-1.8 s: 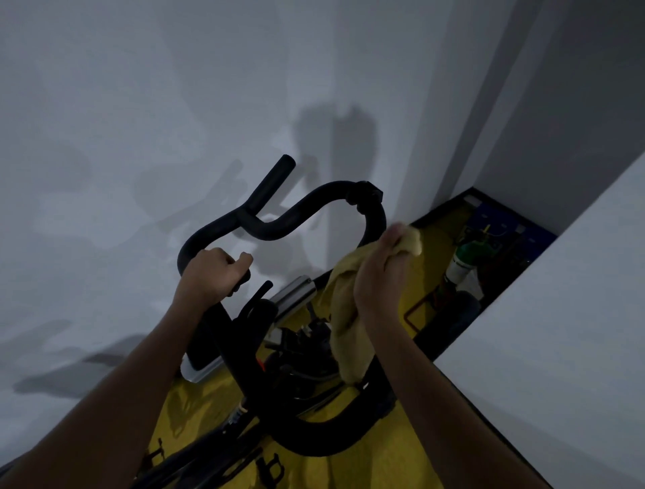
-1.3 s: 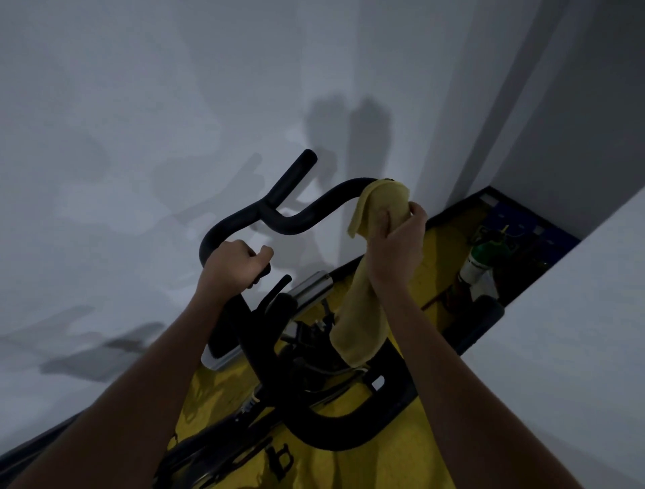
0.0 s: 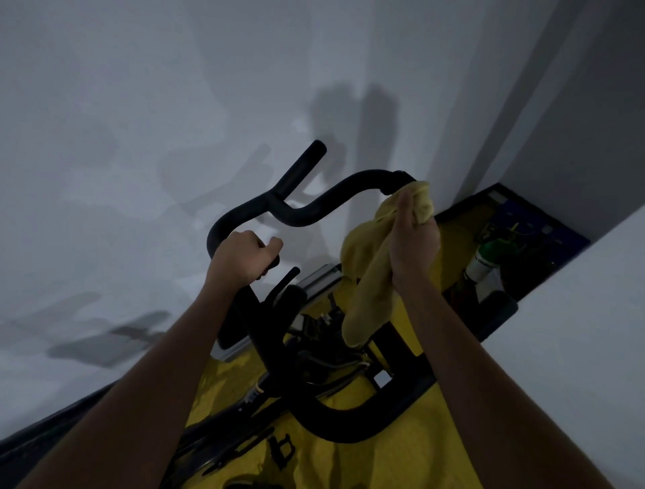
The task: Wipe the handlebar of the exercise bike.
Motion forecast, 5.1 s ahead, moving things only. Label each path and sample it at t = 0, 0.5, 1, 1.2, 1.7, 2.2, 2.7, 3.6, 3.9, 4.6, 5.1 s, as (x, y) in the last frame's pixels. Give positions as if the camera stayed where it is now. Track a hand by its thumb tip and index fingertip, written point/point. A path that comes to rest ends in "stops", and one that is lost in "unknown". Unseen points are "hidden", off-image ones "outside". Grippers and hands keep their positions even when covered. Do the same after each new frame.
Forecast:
yellow cleaning cloth: (375, 262) (374, 303) (365, 319) (372, 288) (378, 268) (373, 322) (384, 256) (376, 310) (373, 314) (380, 257) (374, 299)
right hand: (409, 191)/(400, 210) (356, 277)/(376, 308) (354, 279)/(376, 311) (386, 221)/(386, 252) (400, 208)/(389, 235) (352, 314)/(373, 331) (416, 184)/(406, 211) (351, 284)/(369, 314) (352, 318)/(379, 342) (408, 190)/(397, 217) (366, 261)/(372, 287)

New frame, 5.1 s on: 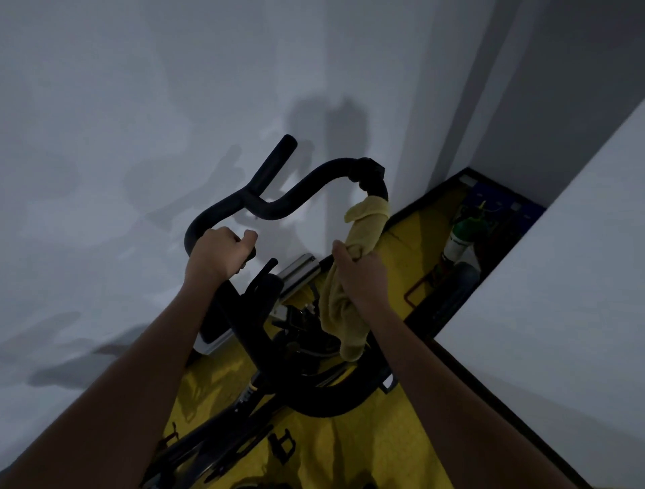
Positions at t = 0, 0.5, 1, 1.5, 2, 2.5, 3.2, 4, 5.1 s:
yellow cleaning cloth: (350, 277) (349, 284) (349, 303) (372, 294) (408, 273) (400, 299) (391, 305) (356, 359) (365, 360)
left hand: (250, 231)/(243, 266) (251, 232)/(244, 266) (270, 238)/(262, 249) (375, 255)/(373, 237) (401, 228)/(375, 230) (382, 241)/(383, 233) (305, 269)/(277, 287) (286, 284)/(267, 292) (289, 283)/(269, 292)
right hand: (339, 242)/(346, 266) (331, 283)/(357, 293) (362, 298)/(360, 290) (399, 243)/(389, 257) (474, 252)/(519, 240) (425, 271)/(440, 280) (400, 311)/(403, 328) (400, 322)/(386, 335) (371, 340)/(380, 350)

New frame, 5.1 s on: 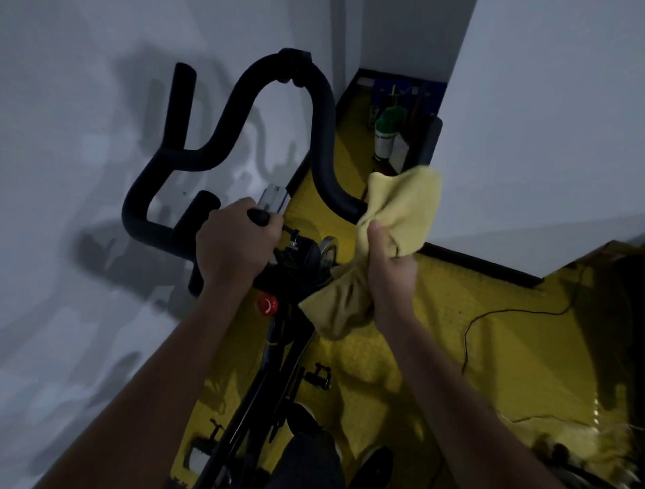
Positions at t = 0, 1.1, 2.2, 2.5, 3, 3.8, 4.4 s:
yellow cleaning cloth: (375, 247) (394, 216) (391, 181) (398, 186) (340, 298) (385, 212) (352, 280)
right hand: (376, 223)/(381, 235) (395, 187)/(390, 208) (396, 128)/(403, 140) (407, 130)/(405, 154) (357, 270)/(351, 282) (387, 154)/(394, 170) (380, 243)/(375, 245)

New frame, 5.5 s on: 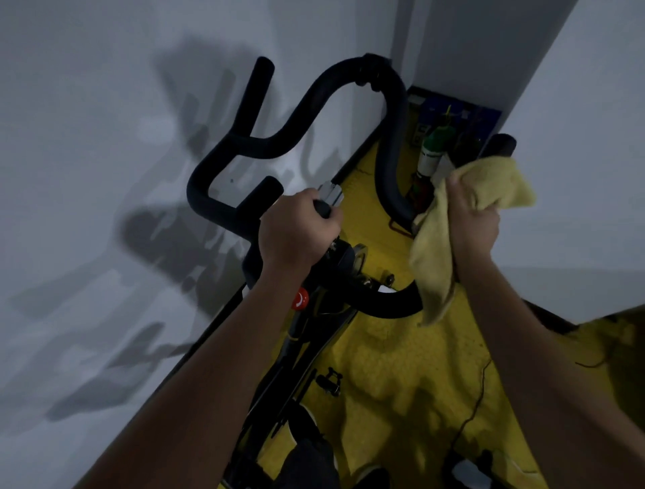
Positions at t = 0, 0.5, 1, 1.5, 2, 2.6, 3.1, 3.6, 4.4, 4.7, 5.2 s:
yellow cleaning cloth: (451, 222) (393, 294) (406, 279) (444, 218) (381, 294) (451, 221) (426, 257) (384, 288) (400, 278) (430, 245) (406, 273)
left hand: (331, 207)/(315, 225) (330, 207)/(315, 223) (330, 203)/(313, 218) (328, 203)/(312, 220) (331, 203)/(316, 216) (328, 205)/(310, 221) (329, 207)/(313, 222) (331, 209)/(315, 225) (334, 193)/(313, 218) (333, 193)/(312, 220) (328, 195)/(314, 219)
right hand: (458, 170)/(466, 191) (389, 273)/(387, 282) (437, 219)/(427, 236) (474, 145)/(459, 186) (394, 273)/(382, 292) (475, 146)/(461, 183) (451, 194)/(440, 214) (375, 271)/(372, 278) (428, 230)/(432, 252) (446, 170)/(449, 195) (442, 219)/(423, 253)

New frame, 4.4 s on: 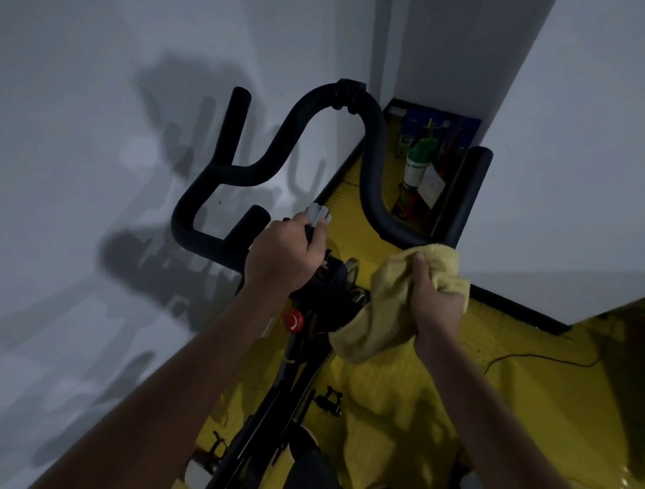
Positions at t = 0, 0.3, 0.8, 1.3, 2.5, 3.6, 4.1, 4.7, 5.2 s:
yellow cleaning cloth: (395, 300) (422, 266) (400, 296) (383, 313) (440, 226) (393, 290) (331, 270) (352, 293) (310, 281)
left hand: (323, 220)/(303, 246) (322, 221)/(303, 248) (317, 222)/(305, 246) (318, 224)/(303, 254) (318, 226)/(304, 253) (264, 212)/(265, 204) (252, 189)/(252, 235) (253, 192)/(255, 239) (254, 190)/(249, 233)
right hand: (419, 251)/(424, 272) (432, 193)/(438, 215) (432, 241)/(416, 274) (369, 288)/(363, 302) (458, 145)/(458, 164) (381, 304)/(388, 286) (272, 284)/(303, 270) (342, 319)/(349, 317) (277, 293)/(282, 260)

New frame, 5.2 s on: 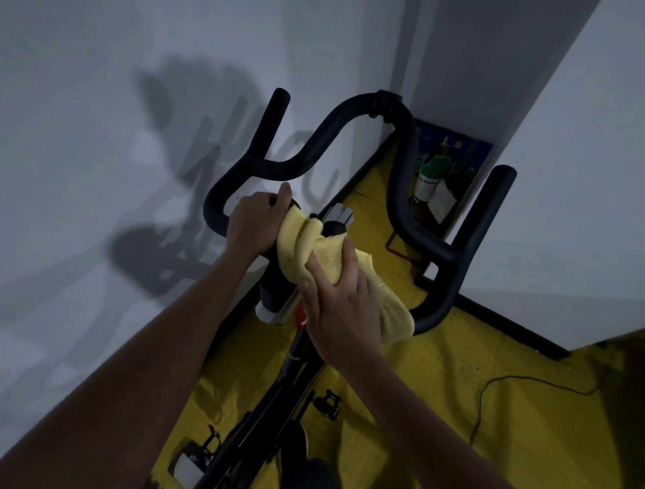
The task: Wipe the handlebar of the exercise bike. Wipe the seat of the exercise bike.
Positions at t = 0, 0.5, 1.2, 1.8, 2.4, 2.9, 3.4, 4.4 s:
yellow cleaning cloth: (338, 270) (412, 297) (425, 292) (451, 240) (445, 261) (421, 285) (448, 251) (362, 342)
left hand: (288, 183)/(278, 223) (285, 186)/(282, 232) (288, 185)/(283, 231) (288, 185)/(282, 232) (290, 185)/(284, 230) (288, 184)/(283, 231) (289, 185)/(284, 228) (232, 232)/(231, 242)
right hand: (307, 278)/(312, 249) (423, 293)/(408, 282) (425, 282)/(451, 274) (491, 190)/(488, 203) (467, 241)/(450, 246) (455, 247)/(442, 255) (483, 205)/(475, 211) (371, 344)/(357, 337)

